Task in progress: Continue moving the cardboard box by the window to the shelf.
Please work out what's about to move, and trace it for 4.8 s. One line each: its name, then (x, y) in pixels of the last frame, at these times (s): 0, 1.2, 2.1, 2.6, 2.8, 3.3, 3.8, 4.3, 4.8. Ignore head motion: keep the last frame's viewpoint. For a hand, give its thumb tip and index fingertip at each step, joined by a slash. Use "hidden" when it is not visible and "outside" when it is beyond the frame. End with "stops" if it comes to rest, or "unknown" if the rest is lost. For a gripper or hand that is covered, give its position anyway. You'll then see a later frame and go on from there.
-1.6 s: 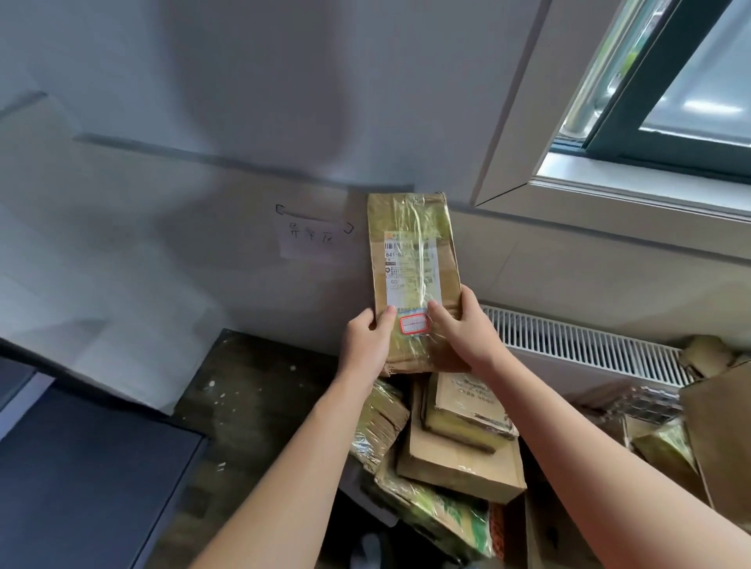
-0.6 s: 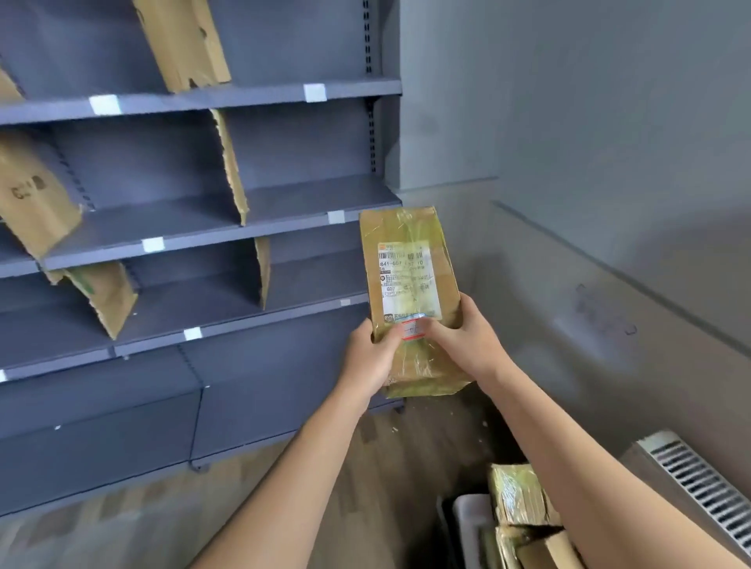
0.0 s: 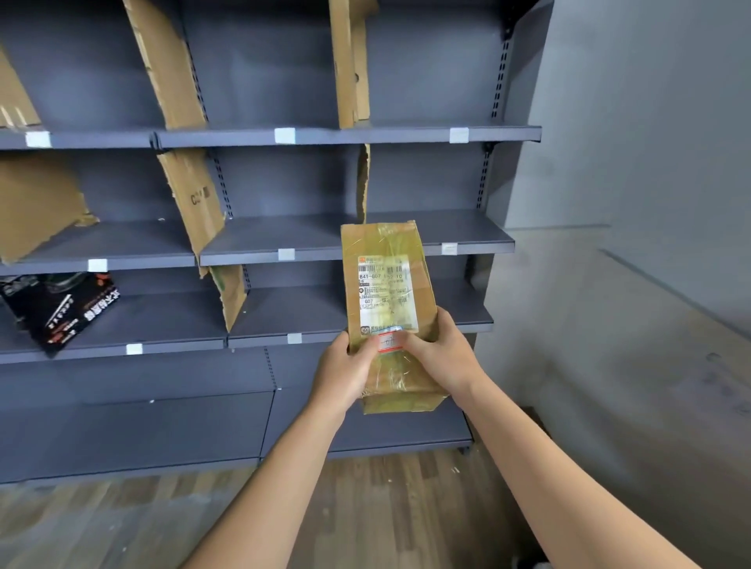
long cardboard box with yellow tape: (391, 314) (257, 245) (156, 225) outside outside outside outside outside outside
left hand: (375, 332)/(377, 333) (238, 243)/(242, 247) (133, 220)/(136, 225) outside outside outside outside outside outside
right hand: (395, 331)/(414, 308) (261, 241)/(282, 237) (162, 217)/(180, 212) outside outside outside outside outside outside

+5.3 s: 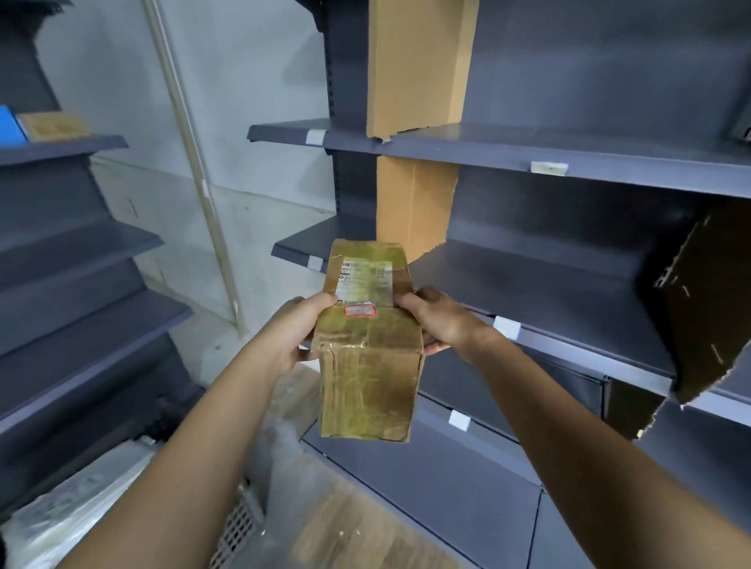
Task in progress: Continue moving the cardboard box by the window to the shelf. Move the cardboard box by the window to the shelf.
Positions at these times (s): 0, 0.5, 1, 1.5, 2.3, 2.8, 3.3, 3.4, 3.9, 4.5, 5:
long cardboard box with yellow tape: (368, 337) (298, 274) (308, 236) (326, 236) (354, 215) (360, 217) (347, 208) (342, 212) (342, 212) hidden hidden
left hand: (338, 295)/(337, 309) (252, 256)/(262, 239) (269, 223)/(276, 212) (297, 202)/(299, 200) (324, 199)/(324, 191) (327, 200)/(323, 188) (320, 191)/(318, 173) (328, 190)/(327, 175) (416, 239)/(423, 223) outside unknown
right hand: (392, 293)/(401, 307) (307, 240)/(312, 255) (310, 213)/(310, 218) (306, 216)/(320, 210) (326, 199)/(347, 195) (335, 201)/(351, 200) (338, 197)/(355, 196) (340, 196)/(353, 197) (444, 232)/(443, 237) unknown

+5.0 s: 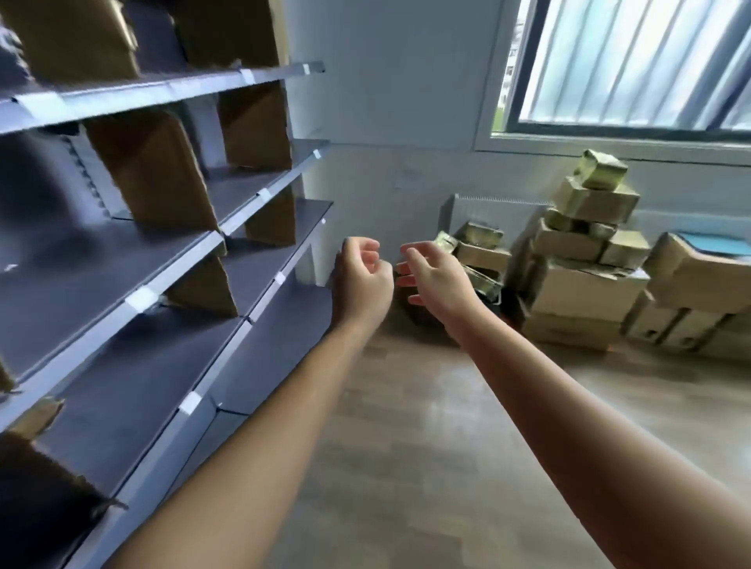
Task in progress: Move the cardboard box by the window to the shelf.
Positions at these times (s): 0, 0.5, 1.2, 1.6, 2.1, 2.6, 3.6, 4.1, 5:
small printed cardboard box with yellow tape: (481, 235) (481, 235) (481, 235) (481, 235) (481, 235) (484, 235) (475, 176) (467, 174) (470, 168)
left hand: (377, 263)/(377, 247) (489, 202)/(489, 194) (490, 176)/(490, 173) (488, 177)/(488, 175) (488, 197)/(484, 198) (476, 222)/(470, 225) (477, 160)/(472, 168) (463, 168)/(464, 166) (454, 157)/(453, 157)
right hand: (408, 249)/(398, 249) (513, 193)/(506, 194) (512, 173)/(508, 175) (509, 176)/(506, 178) (508, 198)/(506, 201) (500, 225)/(501, 231) (478, 167)/(485, 159) (484, 154)/(479, 162) (477, 153)/(483, 147)

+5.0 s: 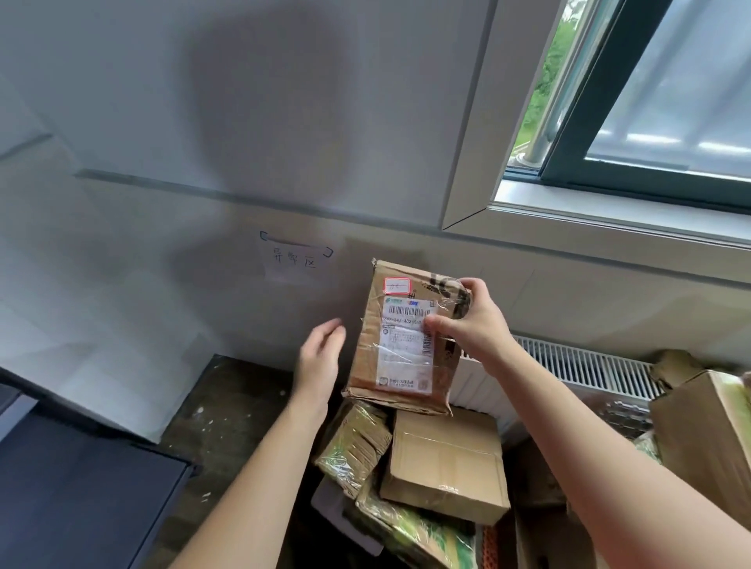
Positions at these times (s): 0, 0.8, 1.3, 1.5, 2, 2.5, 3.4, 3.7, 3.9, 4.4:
small printed cardboard box with yellow tape: (407, 338) (301, 354) (141, 524) outside hidden hidden hidden hidden hidden hidden
left hand: (340, 329)/(343, 316) (239, 319)/(225, 330) outside outside unknown
right hand: (424, 319)/(450, 286) (296, 326)/(305, 272) outside/(63, 433) outside unknown

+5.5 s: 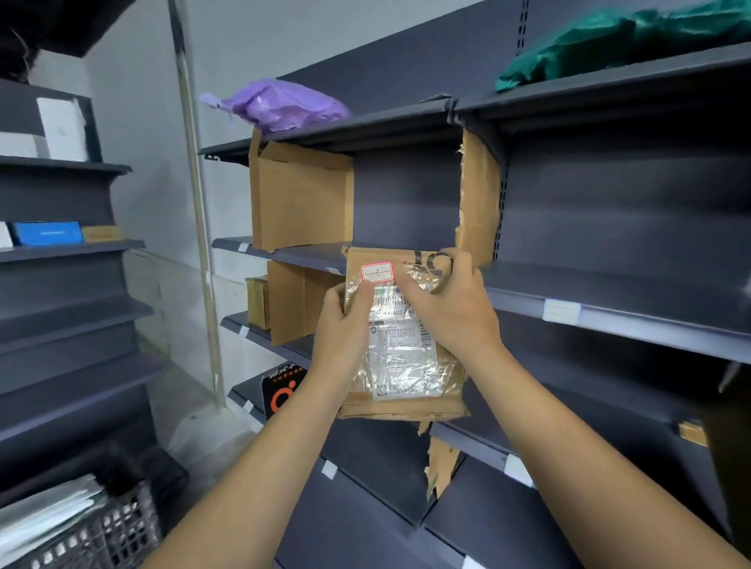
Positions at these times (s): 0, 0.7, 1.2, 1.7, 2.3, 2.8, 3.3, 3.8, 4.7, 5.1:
small printed cardboard box with yellow tape: (402, 334) (308, 252) (310, 225) (328, 231) (349, 233) stops
left hand: (369, 279)/(361, 281) (282, 229)/(290, 232) (288, 219)/(298, 205) (310, 208)/(316, 214) (342, 229)/(336, 220) (337, 237)/(333, 213) (336, 266)/(348, 260) (340, 268)/(349, 259) (336, 249)/(347, 251) (365, 279)/(377, 283)
right hand: (397, 268)/(435, 250) (316, 208)/(349, 204) (325, 190)/(330, 210) (323, 210)/(362, 208) (353, 220)/(377, 216) (366, 231)/(384, 227) (346, 262)/(353, 263) (338, 277)/(354, 260) (355, 260)/(356, 257) (377, 283)/(386, 283)

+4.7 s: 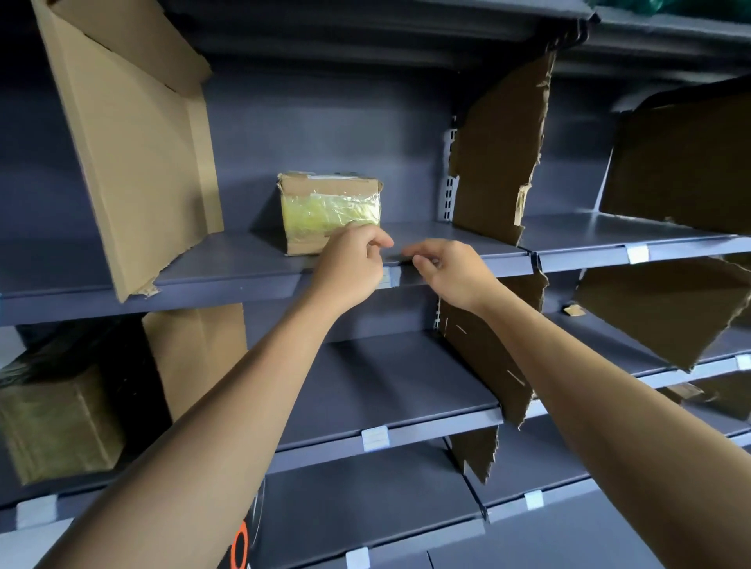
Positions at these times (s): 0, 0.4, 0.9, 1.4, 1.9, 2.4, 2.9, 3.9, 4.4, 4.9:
left hand: (366, 247)/(390, 245) (579, 277)/(602, 278) outside outside unknown
right hand: (420, 256)/(401, 252) (621, 276)/(591, 275) outside outside unknown

